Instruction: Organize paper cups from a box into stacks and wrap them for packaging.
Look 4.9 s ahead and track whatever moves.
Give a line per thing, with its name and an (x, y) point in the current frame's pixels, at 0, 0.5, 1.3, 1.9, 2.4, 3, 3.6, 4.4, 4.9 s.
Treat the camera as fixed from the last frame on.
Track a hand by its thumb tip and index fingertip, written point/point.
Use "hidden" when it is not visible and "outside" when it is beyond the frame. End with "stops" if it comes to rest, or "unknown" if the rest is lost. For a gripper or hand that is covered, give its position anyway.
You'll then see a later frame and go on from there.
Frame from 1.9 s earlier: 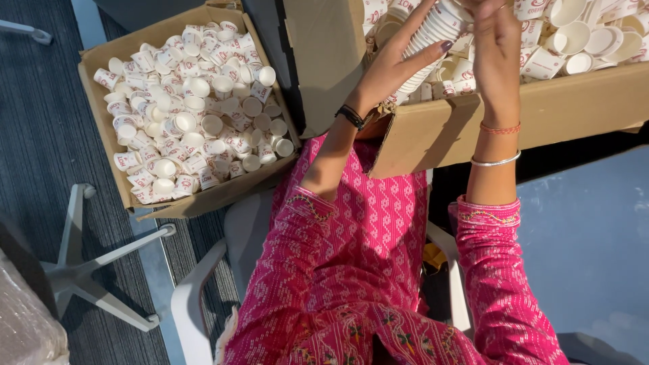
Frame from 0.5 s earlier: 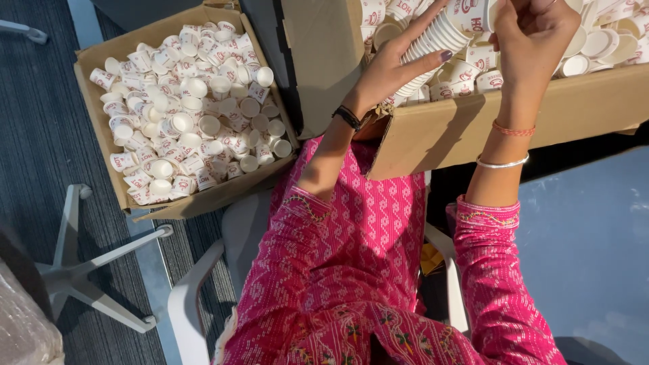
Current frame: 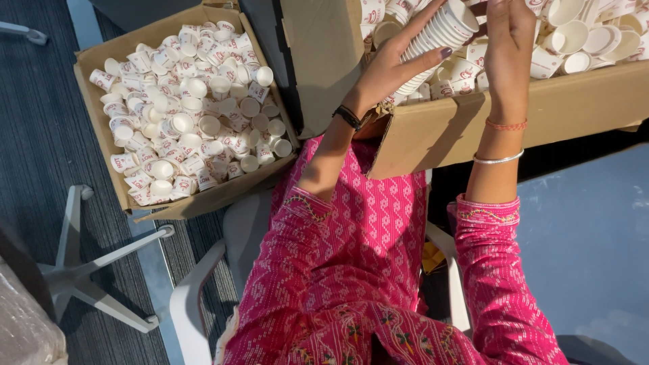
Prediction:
tall stack of paper cups: (432, 46) (431, 42) (433, 42) (437, 43) (427, 46) (429, 53) (317, 89) (233, 178) (251, 190)
swivel chair with white wheeled base: (66, 278) (66, 278) (66, 278) (66, 278) (66, 278) (66, 278) (66, 278) (66, 278) outside
left hand: (441, 56)/outside (438, 48)/outside (439, 52)/outside (440, 54)/(437, 0) (434, 50)/outside (436, 62)/(439, 7) (323, 80)/(290, 48) (58, 229)/outside outside/(34, 364)
right hand: outside/(474, 3) (460, 45)/(461, 40) outside (500, 3)/(489, 17) (447, 56)/(447, 50) outside/(485, 2) (331, 78)/(336, 31) (225, 163)/(201, 165) (244, 171)/(216, 169)

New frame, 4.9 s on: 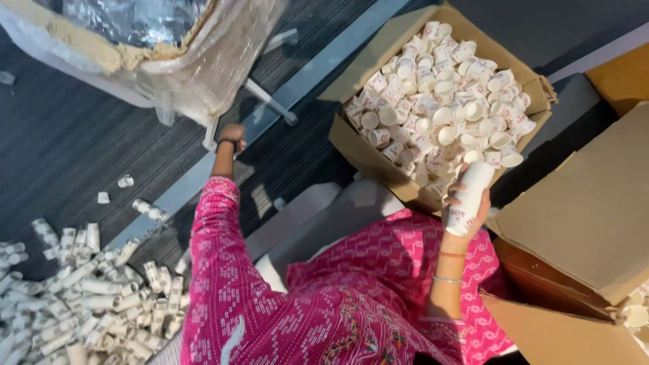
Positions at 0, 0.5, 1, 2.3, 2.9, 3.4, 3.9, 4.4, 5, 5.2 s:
tall stack of paper cups: (469, 198) (510, 227) (514, 232) (522, 210) (490, 187) (490, 211) (543, 226) (576, 241) (561, 250) (552, 255)
clear printed plastic sleeve: hidden hidden hidden hidden (292, 37) (441, 81) (477, 211) (470, 204) (494, 215) (495, 210)
cardboard box of plastic sleeves: (137, 30) (137, 30) (96, 2) (292, 31) stops
swivel chair with white wheeled base: (231, 86) (249, 86) (241, 92) (334, 141) stops
left hand: (237, 78)/(238, 84) (202, 96)/(209, 87) (237, 77)/(237, 65) (392, 106)/(391, 97) (300, 50)/(294, 34) (448, 111)/(446, 114) (468, 205)/(463, 203) (484, 227)/(485, 224) (503, 223)/(502, 223) (505, 226)/(502, 224)
right hand: (492, 187)/(474, 160) (540, 226)/(519, 196) (540, 227)/(517, 200) (548, 202)/(526, 173) (512, 178)/(491, 155) (516, 202)/(500, 178) (574, 221)/(572, 203) (584, 233)/(644, 268) (543, 246)/(613, 283) (536, 248)/(574, 254)

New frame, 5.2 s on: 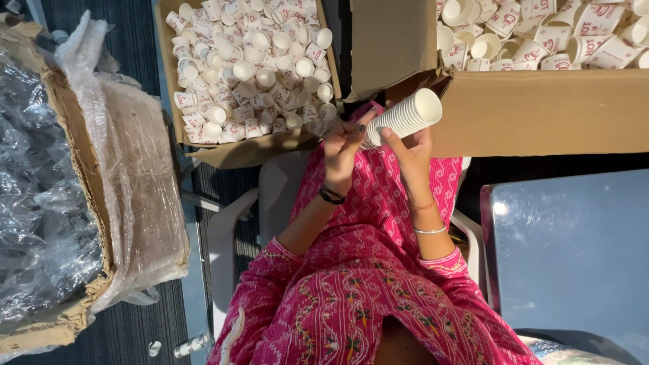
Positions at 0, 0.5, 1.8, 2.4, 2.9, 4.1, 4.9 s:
tall stack of paper cups: (402, 120) (385, 136) (363, 166) (358, 150) (358, 141) (425, 72) (376, 90)
clear printed plastic sleeve: (345, 127) (341, 126) (348, 124) (349, 136) (357, 132) (425, 62) (379, 82)
left hand: (362, 130)/(359, 130) (352, 142)/(346, 131) (349, 147)/(351, 148) (362, 173)/(362, 165) (371, 189)/(370, 181) (417, 115)/(425, 83) (353, 122)/(347, 94)
right hand: (388, 129)/(413, 102) (370, 148)/(384, 124) (377, 176)/(370, 147) (372, 169)/(375, 153) (371, 169)/(377, 159) (440, 129)/(451, 112) (382, 129)/(382, 129)

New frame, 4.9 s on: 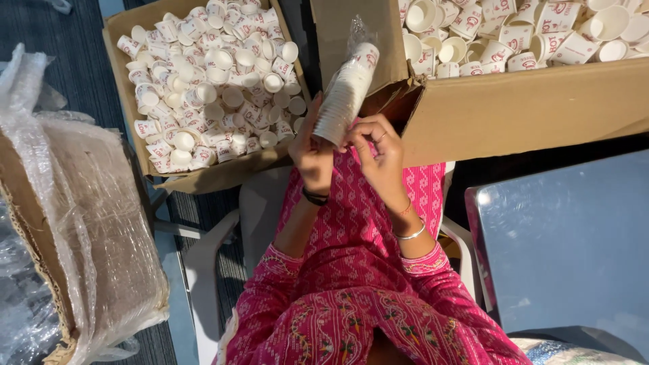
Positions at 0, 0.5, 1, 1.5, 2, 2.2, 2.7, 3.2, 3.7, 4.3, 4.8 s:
tall stack of paper cups: (346, 94) (335, 130) (325, 135) (327, 123) (338, 113) (365, 112) (418, 127) (440, 131) (447, 161) (443, 177) (454, 179)
clear printed plastic sleeve: (348, 86) (328, 124) (321, 131) (325, 119) (336, 108) (365, 108) (422, 123) (446, 129) (458, 158) (452, 178) (462, 180)
left hand: (327, 128)/(318, 101) (327, 158)/(318, 137) (350, 149)/(327, 130) (353, 152)/(305, 116) (356, 159)/(353, 131) (357, 152)/(362, 143) (363, 161)/(363, 155) (387, 175)/(390, 170) (378, 173)/(376, 167) (372, 171)/(372, 161) (392, 175)/(390, 156)
right hand: (357, 133)/(357, 132) (360, 143)/(359, 128) (356, 151)/(366, 155) (363, 151)/(371, 152) (369, 150)/(376, 154) (368, 168)/(375, 164) (402, 156)/(407, 131) (430, 157)/(422, 134) (410, 185)/(429, 143) (403, 191)/(435, 152) (410, 194)/(440, 156)

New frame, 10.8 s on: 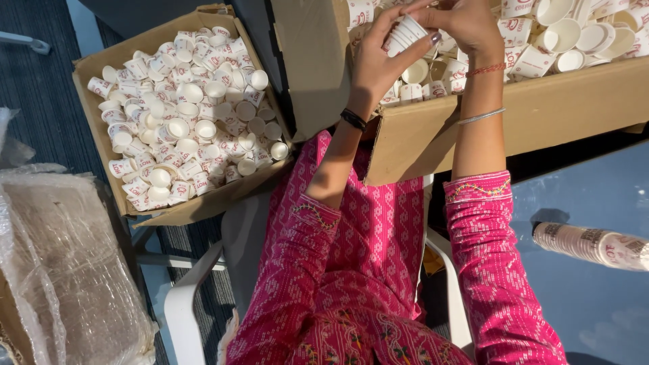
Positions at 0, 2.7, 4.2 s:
short stack of paper cups: (406, 36) (369, 31) (399, 25)
left hand: (427, 42)/(410, 8) (380, 23)/(371, 7) (421, 31)/outside
right hand: (417, 16)/(417, 4) outside/(445, 1) (427, 9)/(433, 3)

